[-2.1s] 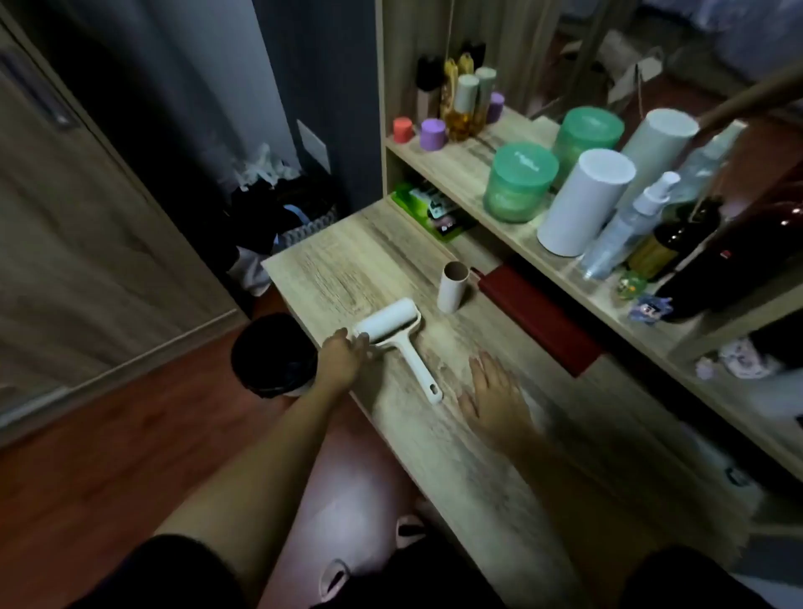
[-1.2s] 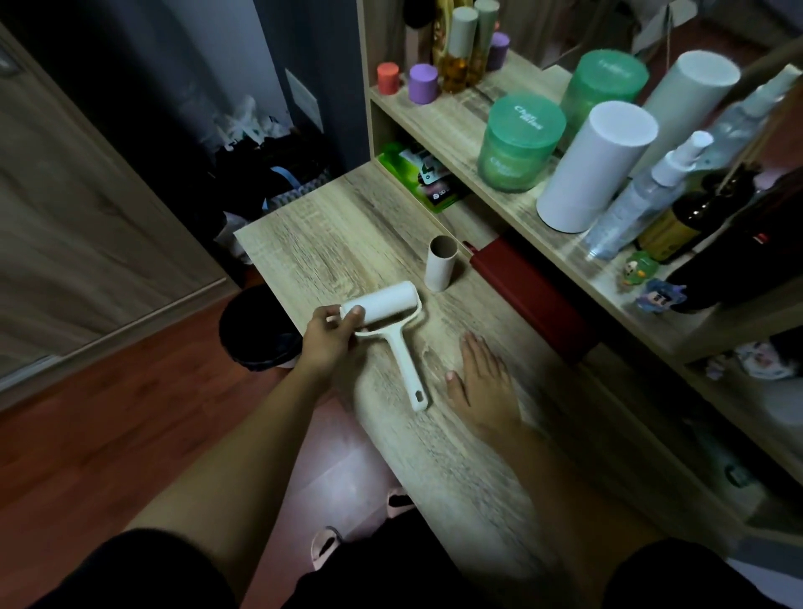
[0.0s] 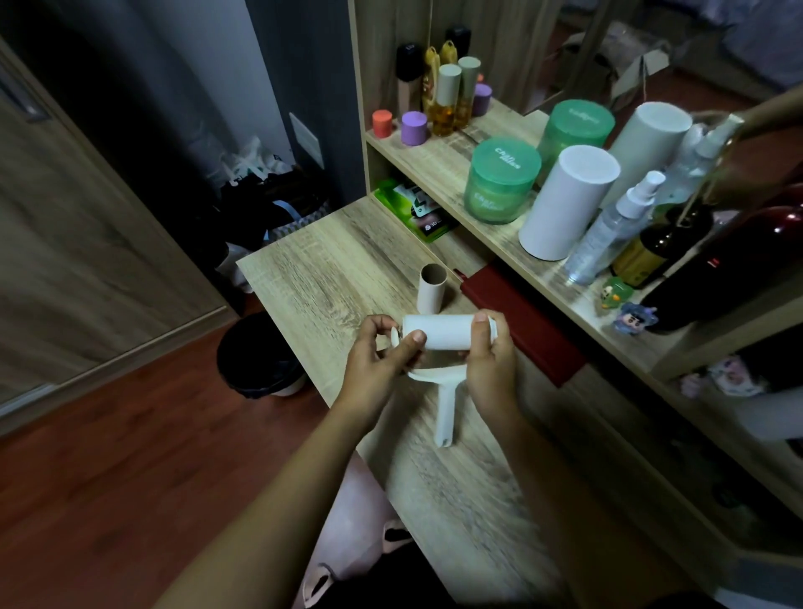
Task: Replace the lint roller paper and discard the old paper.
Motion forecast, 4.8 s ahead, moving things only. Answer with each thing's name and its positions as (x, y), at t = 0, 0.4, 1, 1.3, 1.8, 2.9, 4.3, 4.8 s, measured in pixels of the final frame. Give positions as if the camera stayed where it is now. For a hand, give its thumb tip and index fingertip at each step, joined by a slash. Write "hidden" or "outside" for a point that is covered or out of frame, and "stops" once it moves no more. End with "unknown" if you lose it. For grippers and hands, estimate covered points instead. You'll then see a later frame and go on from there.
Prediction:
white lint roller handle: (447, 392) (437, 401) (442, 407) (445, 402) (452, 402) (467, 439) stops
white lint paper roll: (444, 331) (441, 338) (437, 340) (426, 335) (423, 337) (393, 352) (358, 365) (415, 349)
round white roller end cap: hidden hidden hidden hidden hidden (467, 376) (425, 351) hidden
left hand: (416, 333)/(401, 324) (413, 329)/(407, 306) (405, 329)/(400, 303) (400, 333)/(383, 317) (401, 336)/(381, 325) (371, 352)/(364, 347) (337, 363)/(324, 353) (400, 339)/(382, 314)
right hand: (477, 314)/(468, 316) (475, 324)/(465, 323) (468, 326)/(462, 327) (474, 320)/(461, 314) (475, 328)/(458, 313) (471, 370)/(471, 369) (428, 342)/(428, 334) (421, 376)/(424, 326)

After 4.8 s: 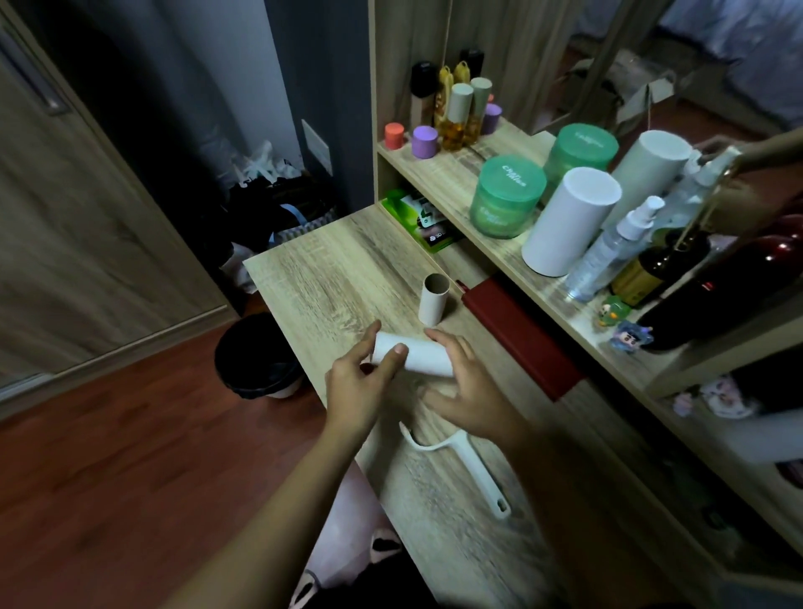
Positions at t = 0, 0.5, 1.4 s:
white lint paper roll: (414, 355) (437, 354) (423, 311)
round white roller end cap: hidden (392, 342) (384, 377)
left hand: (400, 344)/(384, 319) (405, 343)/(396, 325) (357, 358)/(340, 325)
right hand: (419, 383)/(425, 333) (437, 373)/(449, 340) (413, 326)/(428, 312)

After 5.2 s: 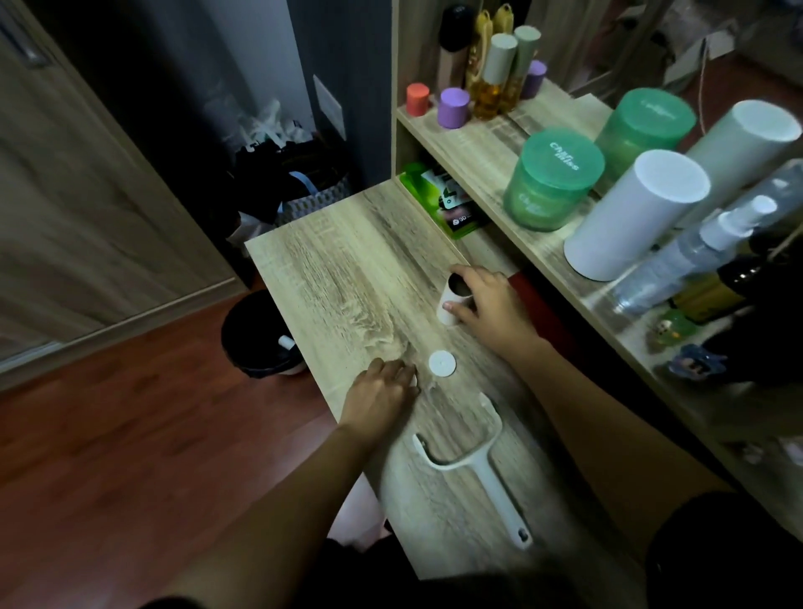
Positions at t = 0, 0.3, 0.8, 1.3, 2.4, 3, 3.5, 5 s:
white lint roller handle: (482, 467) (482, 467) (482, 467) (482, 467) (482, 467) (482, 467) (482, 467) (463, 414)
white lint paper roll: (454, 299) (478, 309) (488, 330) (488, 341) (406, 329) (395, 331) (397, 332) (387, 364)
round white roller end cap: (442, 363) (442, 363) (442, 363) (442, 363) (438, 361) (450, 326) (449, 318) (413, 362)
round white roller end cap: (413, 380) (401, 373) (432, 306) (432, 314) hidden hidden hidden hidden
left hand: (411, 395)/(406, 381) (416, 377)/(412, 355) (429, 313)/(437, 299) (428, 324)/(433, 312) (359, 310)/(352, 301) (347, 312)/(347, 313) (355, 324)/(345, 316) (356, 330)/(357, 333)
right hand: (449, 303)/(453, 269) (482, 321)/(503, 298) (497, 358)/(510, 319) (493, 368)/(510, 334) (436, 365)/(429, 343) (445, 351)/(448, 311) (445, 337)/(446, 323) (468, 372)/(463, 397)

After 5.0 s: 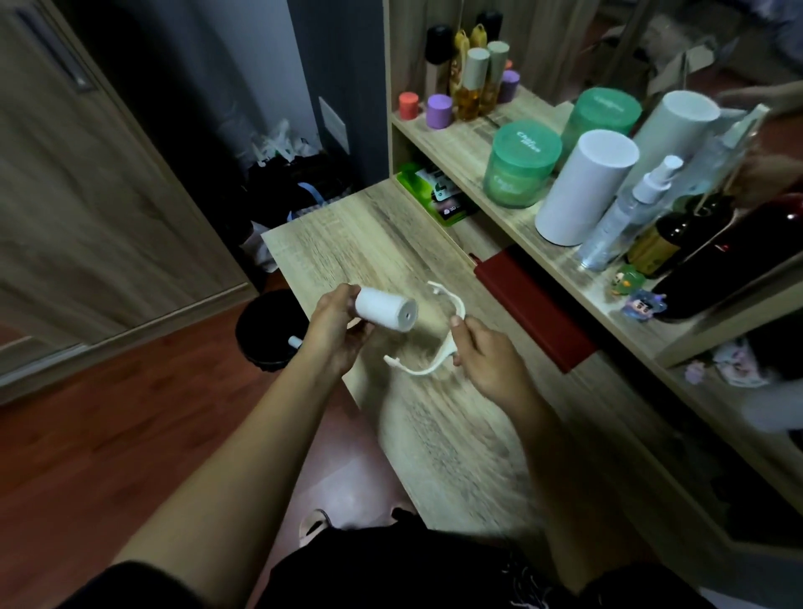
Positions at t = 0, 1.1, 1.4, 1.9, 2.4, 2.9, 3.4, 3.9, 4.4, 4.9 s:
white lint roller handle: (448, 348) (437, 334) (434, 328) (435, 324) (426, 329) (426, 328) (420, 330) (426, 331) (445, 341) (432, 325)
white lint paper roll: (384, 309) (396, 324) (388, 315) (387, 315) (380, 315) (387, 308) (394, 299) (404, 295) (415, 308) (407, 286)
round white roller end cap: (408, 315) (399, 362) (392, 357) (392, 359) hidden hidden hidden hidden hidden hidden
left hand: (359, 288)/(360, 291) (403, 309)/(395, 291) (410, 320)/(390, 276) (418, 323)/(393, 275) (400, 341)/(390, 283) (408, 335)/(380, 284) (404, 314)/(393, 261) (409, 314)/(399, 255) (338, 245)/(334, 218) (327, 240)/(311, 216)
right hand: (452, 317)/(451, 343) (430, 305)/(442, 331) (429, 300)/(446, 328) (432, 295)/(442, 324) (425, 294)/(430, 324) (423, 291)/(426, 323) (419, 338)/(415, 340) (425, 339)/(416, 331) (444, 346)/(435, 341) (436, 329)/(431, 330)

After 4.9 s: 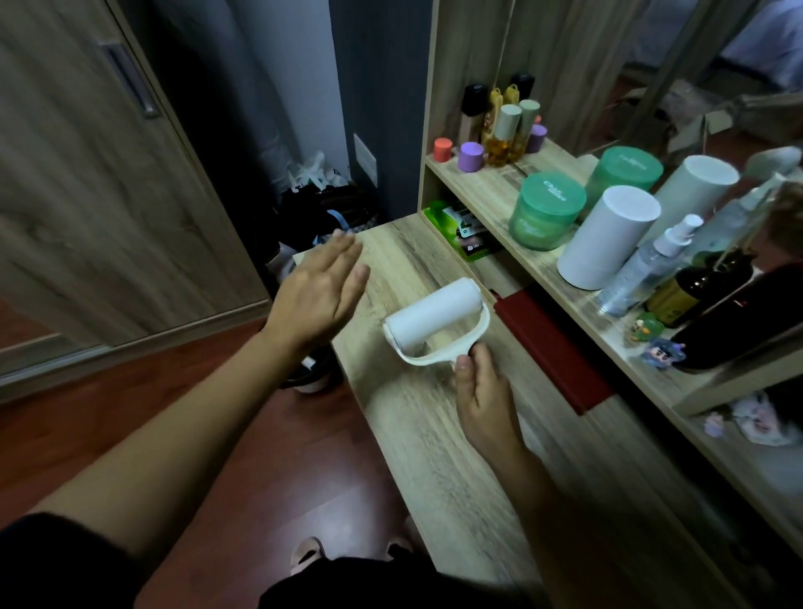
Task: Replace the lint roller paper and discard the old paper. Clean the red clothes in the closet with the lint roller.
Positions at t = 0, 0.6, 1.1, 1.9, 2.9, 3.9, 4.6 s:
white lint roller handle: (459, 353) (288, 302) (115, 214) (175, 67) (64, 36) outside outside
white lint paper roll: (434, 314) (269, 262) (93, 170) (162, 34) (44, 2) outside outside
wooden sliding wardrobe door: (115, 201) (115, 201) (115, 201) outside outside outside outside
left hand: (365, 266)/(350, 243) (221, 267)/(228, 242) outside (123, 91)/(130, 92) (42, 112)/(40, 111) outside outside
right hand: (460, 358)/(453, 358) (283, 307)/(296, 318) (89, 212)/(120, 212) (161, 64)/(177, 66) (49, 39)/(63, 40) outside outside

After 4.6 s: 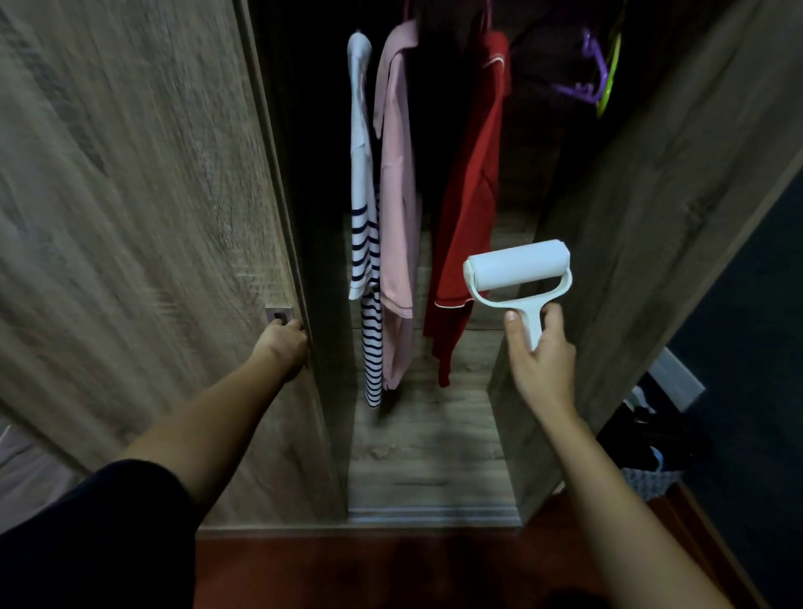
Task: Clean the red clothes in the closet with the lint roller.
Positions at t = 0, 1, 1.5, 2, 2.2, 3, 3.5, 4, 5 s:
white lint roller handle: (531, 311) (585, 244) (455, 154) (423, 121) (386, 220) (418, 241) (390, 336) (387, 352) (417, 264)
white lint paper roll: (518, 265) (581, 200) (441, 112) (401, 85) (358, 198) (395, 220) (369, 327) (376, 350) (401, 243)
wooden sliding wardrobe door: (144, 264) (102, 202) stops
red polo shirt: (468, 213) (472, 201) (437, 197) (418, 177) (421, 158) (421, 166) (415, 163) (414, 154) (416, 162)
left hand: (293, 356)/(309, 337) (423, 216)/(424, 223) (317, 160)/(316, 170) (290, 157)/(295, 171) (289, 159)/(299, 176) (287, 157)/(302, 165) stops
right hand: (511, 312)/(524, 318) (570, 244)/(574, 251) (445, 161)/(431, 171) (430, 122)/(413, 143) (391, 224)/(389, 240) (419, 243)/(416, 259) (390, 328)/(392, 340) (384, 342)/(395, 353) (421, 276)/(421, 269)

